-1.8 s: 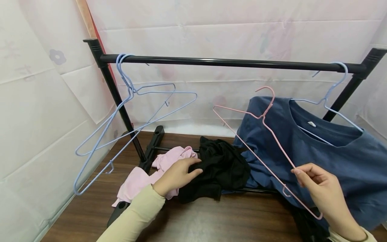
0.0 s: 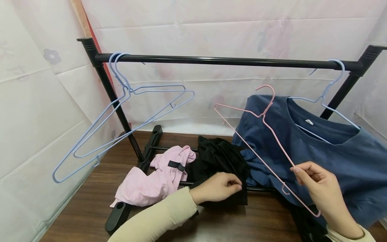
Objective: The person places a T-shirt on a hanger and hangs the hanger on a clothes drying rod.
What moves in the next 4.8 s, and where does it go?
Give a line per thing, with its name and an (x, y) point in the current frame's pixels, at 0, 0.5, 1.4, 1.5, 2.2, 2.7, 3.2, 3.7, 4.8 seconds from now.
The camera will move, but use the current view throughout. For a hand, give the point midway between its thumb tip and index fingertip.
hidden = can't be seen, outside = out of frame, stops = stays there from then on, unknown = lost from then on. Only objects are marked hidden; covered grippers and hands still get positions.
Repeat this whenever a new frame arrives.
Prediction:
black T-shirt: (219, 168) (217, 175) (217, 175) (217, 175) (216, 175) (215, 169) (212, 163) (215, 172) (214, 169)
left hand: (236, 187) (220, 144) (219, 148) (219, 148) (217, 140) (216, 127) (214, 115) (220, 134) (209, 124)

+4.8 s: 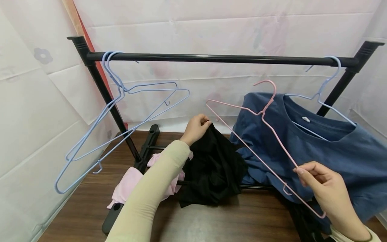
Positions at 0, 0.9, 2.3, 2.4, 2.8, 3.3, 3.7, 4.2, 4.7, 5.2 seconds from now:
pink wire hanger: (261, 134) (249, 144) (246, 145) (245, 145) (242, 142) (239, 138) (237, 137) (232, 136) stops
black T-shirt: (212, 168) (211, 170) (209, 165) (209, 165) (210, 165) (209, 163) (210, 161) stops
left hand: (206, 122) (197, 127) (189, 117) (190, 116) (196, 114) (207, 112) (211, 112) (216, 113) (220, 117) (220, 117)
right hand: (292, 171) (284, 180) (281, 181) (280, 181) (275, 178) (271, 173) (268, 170) (263, 167) (259, 167) (259, 166)

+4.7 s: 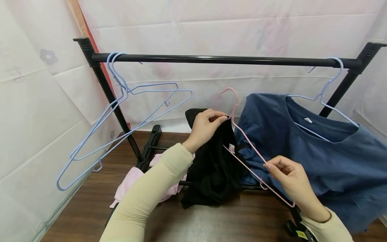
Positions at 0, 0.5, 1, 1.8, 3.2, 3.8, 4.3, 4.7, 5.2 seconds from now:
pink wire hanger: (232, 136) (231, 136) (232, 136) (230, 135) (222, 131) (219, 129) stops
black T-shirt: (213, 160) (212, 160) (212, 159) (212, 158) (207, 157) stops
left hand: (223, 117) (222, 117) (219, 110) (218, 115) (209, 113) (205, 110) stops
right hand: (261, 167) (261, 167) (262, 166) (262, 166) (280, 156) (269, 159) (245, 168) (232, 175) (232, 189)

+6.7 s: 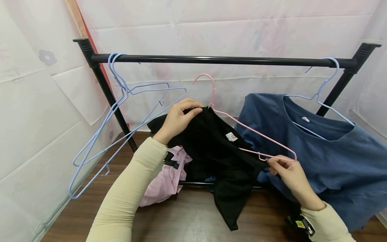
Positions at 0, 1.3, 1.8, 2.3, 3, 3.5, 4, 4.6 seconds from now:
black T-shirt: (216, 153) (222, 151) (223, 151) (227, 156) (230, 159) stops
left hand: (198, 109) (194, 109) (196, 111) (199, 112) (201, 113) stops
right hand: (263, 162) (283, 152) (282, 144) (274, 135) (259, 129) (246, 131) (261, 129) (260, 139)

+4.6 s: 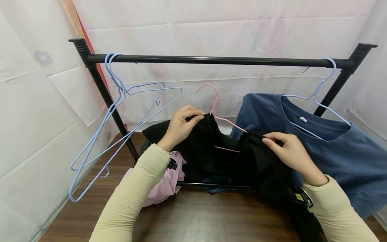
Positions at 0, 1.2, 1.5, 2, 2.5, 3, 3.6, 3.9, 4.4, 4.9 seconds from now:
pink wire hanger: (212, 128) (213, 129) (216, 128) (222, 126) (227, 125) (228, 125) (226, 122) (226, 123) (226, 122) (227, 120)
left hand: (200, 116) (201, 115) (198, 115) (192, 116) (185, 117) (181, 117) (179, 117) stops
right hand: (258, 139) (257, 139) (260, 138) (265, 138) (271, 138) (272, 139) (274, 138) (275, 139) (280, 137) (284, 134)

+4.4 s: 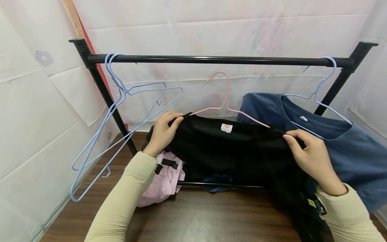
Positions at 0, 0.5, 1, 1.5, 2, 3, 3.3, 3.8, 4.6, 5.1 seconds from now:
pink wire hanger: (226, 122) (228, 119) (233, 115) (248, 105) (266, 98) (295, 99) (291, 104) (287, 110) (291, 109) (291, 110)
black T-shirt: (231, 157) (233, 156) (238, 153) (248, 147) (262, 144) (280, 146) (277, 148) (275, 150) stops
left hand: (179, 117) (177, 115) (176, 118) (172, 130) (165, 144) (159, 161) (161, 164) (161, 168) (161, 169) unknown
right hand: (281, 136) (285, 134) (295, 133) (311, 128) (330, 126) (362, 129) (356, 133) (348, 139) (350, 142) (351, 144)

